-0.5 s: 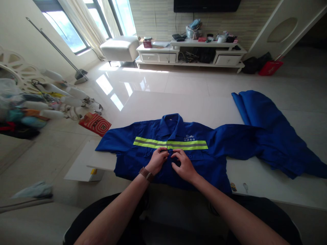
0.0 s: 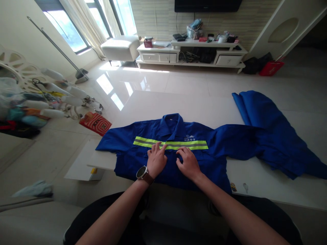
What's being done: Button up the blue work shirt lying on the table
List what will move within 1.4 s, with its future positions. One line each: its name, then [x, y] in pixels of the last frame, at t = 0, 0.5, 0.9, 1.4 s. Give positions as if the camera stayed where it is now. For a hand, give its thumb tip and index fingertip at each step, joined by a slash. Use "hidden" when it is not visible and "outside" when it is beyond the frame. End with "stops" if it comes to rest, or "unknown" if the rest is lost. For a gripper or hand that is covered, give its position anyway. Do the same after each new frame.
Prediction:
blue work shirt with reflective stripe: [171, 163] [172, 160] [169, 138] [168, 125]
left hand: [164, 156]/[168, 146] [167, 152]/[166, 142] [166, 125]/[166, 118] [161, 110]/[159, 102]
right hand: [178, 158]/[175, 154] [180, 154]/[178, 144] [175, 127]/[175, 121] [179, 113]/[180, 105]

